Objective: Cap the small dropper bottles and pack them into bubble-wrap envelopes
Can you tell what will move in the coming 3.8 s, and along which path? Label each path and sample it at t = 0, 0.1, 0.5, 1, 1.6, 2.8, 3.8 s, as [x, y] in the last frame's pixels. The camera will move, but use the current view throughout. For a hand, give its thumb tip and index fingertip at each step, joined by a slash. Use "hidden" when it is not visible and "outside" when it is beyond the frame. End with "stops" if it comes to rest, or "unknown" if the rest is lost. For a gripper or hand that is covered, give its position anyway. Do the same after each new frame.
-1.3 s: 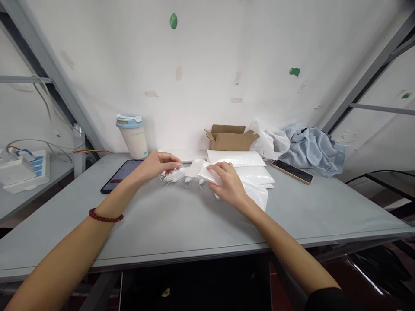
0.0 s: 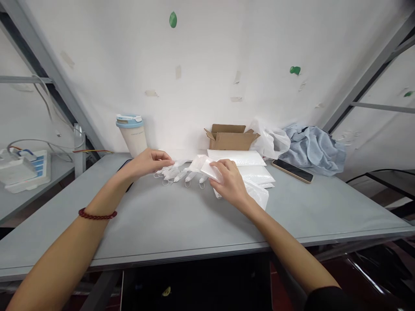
small clear dropper bottle: hidden hidden hidden hidden [171, 168] [186, 164] [190, 169]
left hand: [174, 164]/[171, 169] [176, 162]/[172, 168] [187, 172]/[184, 175] [185, 165]/[189, 166] [174, 170]/[170, 169] [187, 161]/[187, 163] [192, 170]/[190, 177]
right hand: [213, 179]/[209, 166] [212, 179]/[208, 167] [209, 187]/[201, 176] [209, 182]/[204, 171] [213, 178]/[210, 166] [211, 180]/[208, 168] [210, 182]/[204, 172]

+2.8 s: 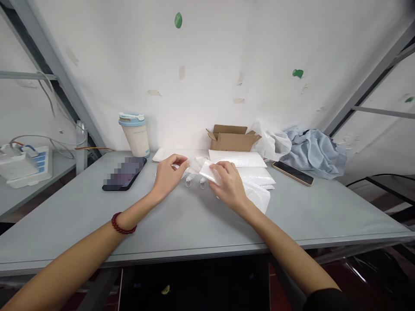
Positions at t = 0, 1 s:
left hand: [189, 161]/[189, 162] [194, 170]/[192, 177]

